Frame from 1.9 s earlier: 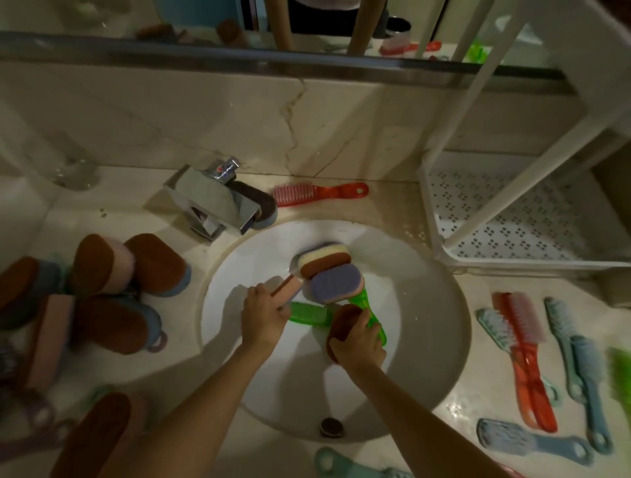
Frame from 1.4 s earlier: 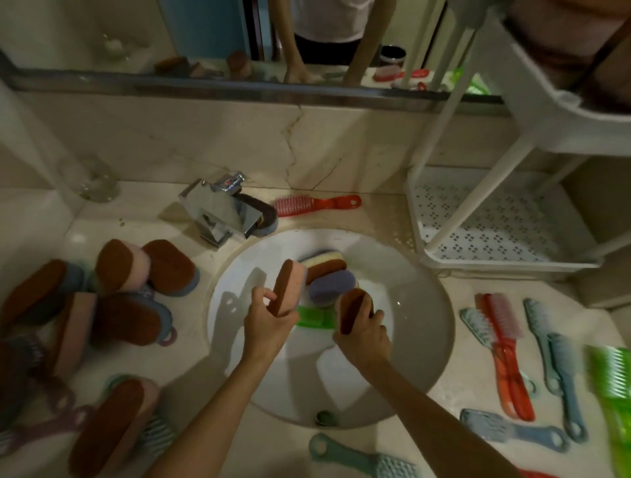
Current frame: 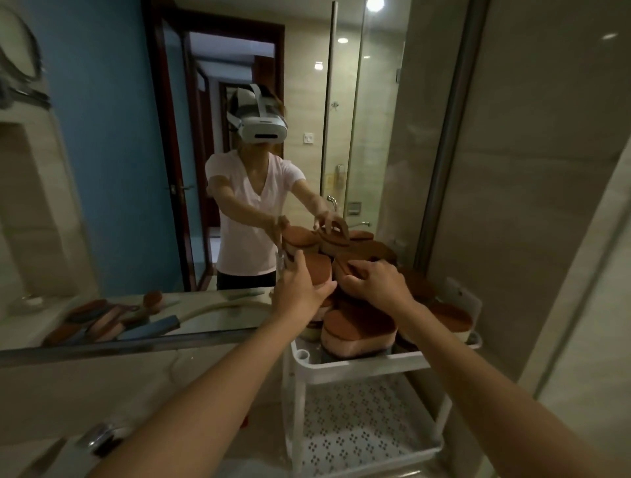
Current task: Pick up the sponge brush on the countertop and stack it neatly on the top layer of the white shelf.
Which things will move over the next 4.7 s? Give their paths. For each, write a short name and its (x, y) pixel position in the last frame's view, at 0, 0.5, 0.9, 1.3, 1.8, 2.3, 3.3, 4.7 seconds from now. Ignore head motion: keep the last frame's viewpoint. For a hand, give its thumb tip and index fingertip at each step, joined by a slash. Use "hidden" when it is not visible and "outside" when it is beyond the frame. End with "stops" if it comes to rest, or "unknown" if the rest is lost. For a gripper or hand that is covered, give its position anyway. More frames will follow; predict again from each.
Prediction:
yellow sponge with brown top: outside outside outside outside outside outside outside (226, 321)
pink sponge with brown top and purple base: outside outside outside outside outside outside outside (304, 337)
left hand: (335, 278)/(299, 247) (330, 300)/(317, 253) (331, 296)/(315, 257) (331, 295)/(314, 260) (333, 307)/(312, 259) (226, 324)/(233, 311) outside (219, 340)/(198, 323)
right hand: (343, 272)/(347, 261) (343, 273)/(346, 259) (347, 267)/(349, 256) (343, 275)/(345, 259) (344, 281)/(343, 260) (257, 356)/(242, 334) outside (307, 352)/(336, 319)

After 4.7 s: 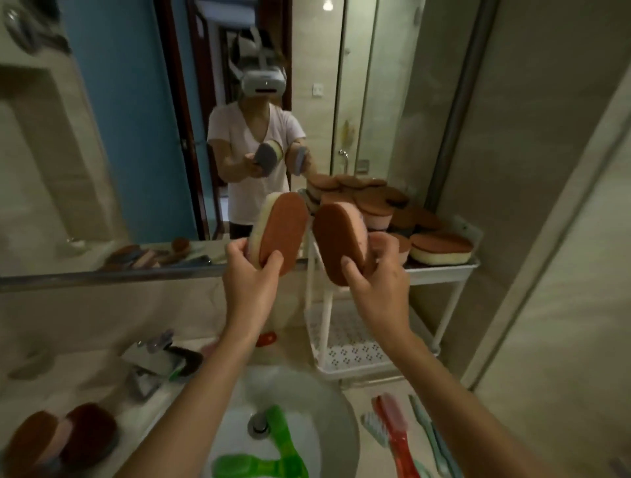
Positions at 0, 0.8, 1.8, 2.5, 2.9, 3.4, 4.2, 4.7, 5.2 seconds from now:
yellow sponge with brown top: (278, 233) (352, 179) (352, 183) (415, 174) (424, 197) (423, 208) hidden hidden hidden
pink sponge with brown top and purple base: (341, 241) (405, 201) (397, 205) (401, 211) stops
left hand: (275, 245)/(256, 233) (355, 175)/(350, 183) (354, 180)/(351, 184) (403, 198)/(412, 186) (385, 202)/(378, 196) (383, 201)/(376, 197) (184, 363)/(177, 350) outside outside
right hand: (343, 253)/(364, 231) (413, 195)/(413, 200) (389, 209)/(389, 212) (419, 171)/(426, 167) (414, 193)/(424, 184) (417, 200)/(418, 202) (232, 362)/(217, 355) outside outside

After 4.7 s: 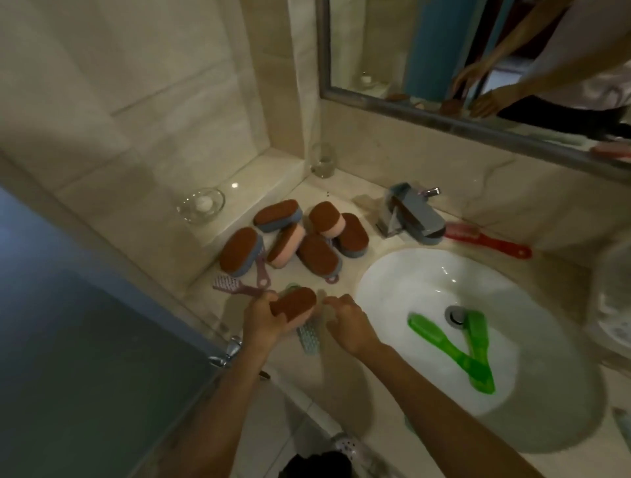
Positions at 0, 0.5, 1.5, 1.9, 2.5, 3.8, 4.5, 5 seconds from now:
pink sponge with brown top: (294, 306) (277, 296) (399, 219) outside hidden outside outside outside
pink sponge with brown top: (286, 244) (286, 244) (320, 205) (604, 134) outside outside outside outside
left hand: (292, 313)/(283, 301) (279, 298)/(272, 283) (326, 232)/(299, 191) (611, 177)/(587, 89) outside outside outside outside
right hand: (326, 313)/(322, 294) (292, 300)/(291, 277) (400, 248)/(422, 221) outside unknown

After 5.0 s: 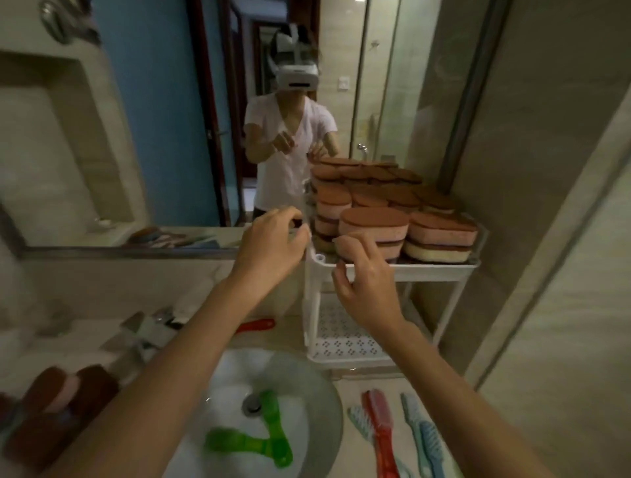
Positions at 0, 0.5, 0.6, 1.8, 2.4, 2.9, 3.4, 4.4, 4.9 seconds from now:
blue sponge with brown top: outside outside outside outside (245, 172) (340, 164) (343, 182) stops
blue sponge with brown top: (39, 439) (39, 439) (39, 439) (72, 333) (296, 184) (386, 173) (377, 179) (375, 177) (371, 181)
left hand: (305, 221)/(302, 212) outside/(5, 474) outside outside (257, 185)/(232, 168) (353, 165)/(312, 151) (339, 165)/(333, 166) (334, 172)/(329, 175) (334, 173)/(332, 175)
right hand: (337, 263)/(331, 247) (62, 457)/(52, 437) (44, 468)/(37, 453) (63, 341)/(87, 325) (289, 184)/(313, 177) (378, 164)/(403, 154) (370, 183)/(381, 175) (365, 175)/(373, 159) (360, 190)/(361, 176)

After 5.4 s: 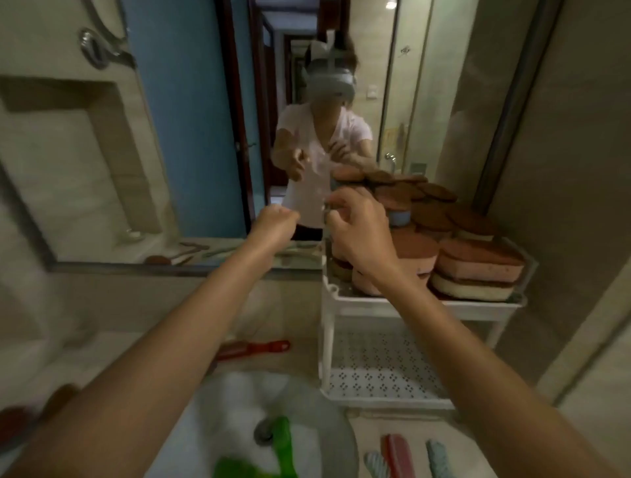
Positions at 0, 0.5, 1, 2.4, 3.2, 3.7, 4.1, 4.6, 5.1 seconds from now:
blue sponge with brown top: outside outside (5, 425) (132, 224) (386, 157) (396, 168) (440, 159) (496, 193) (477, 203)
blue sponge with brown top: (100, 407) (100, 407) (97, 398) (193, 237) (442, 194) (435, 199) (438, 206) stops
left hand: (291, 210)/(295, 217) (56, 473)/(68, 469) outside (130, 235)/(118, 212) (396, 123)/(379, 144) (406, 150)/(390, 162) (442, 153)/(420, 155) (444, 197)/(435, 180) (439, 210)/(427, 187)
right hand: (332, 207)/(327, 195) (92, 444)/(86, 440) (69, 426)/(97, 392) (157, 247)/(192, 216) (434, 184)/(442, 173) (421, 195)/(423, 189) (436, 186)/(445, 147) (483, 195)/(491, 175) (458, 212)/(462, 194)

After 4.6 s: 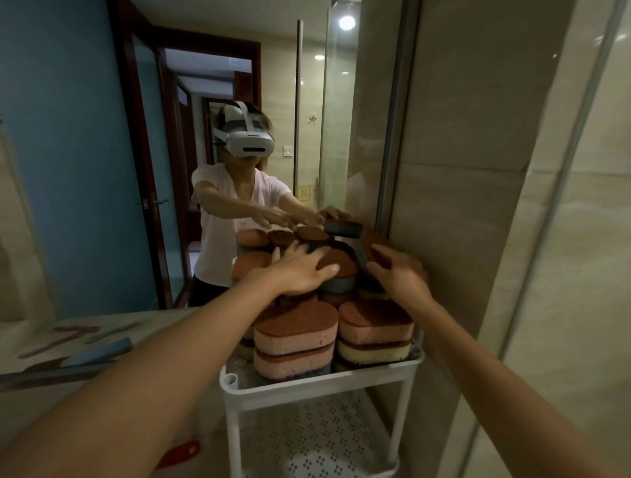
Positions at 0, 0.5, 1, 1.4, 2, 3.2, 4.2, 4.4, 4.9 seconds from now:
blue sponge with brown top: (378, 258) (365, 267) (368, 267) (365, 267) (355, 280) stops
pink sponge with brown top: outside outside outside outside outside outside outside outside (40, 431)
dark gray sponge with black top: hidden hidden hidden hidden outside hidden outside outside (106, 462)
left hand: (335, 264)/(328, 247) (333, 277)/(322, 253) (345, 288)/(331, 250) (350, 282)/(328, 251) (8, 371)/(37, 375) outside outside outside outside
right hand: (369, 259)/(374, 239) (352, 275)/(354, 256) (362, 283)/(359, 255) (365, 279)/(358, 250) (57, 417)/(49, 389) outside outside outside/(80, 468) outside/(135, 419)

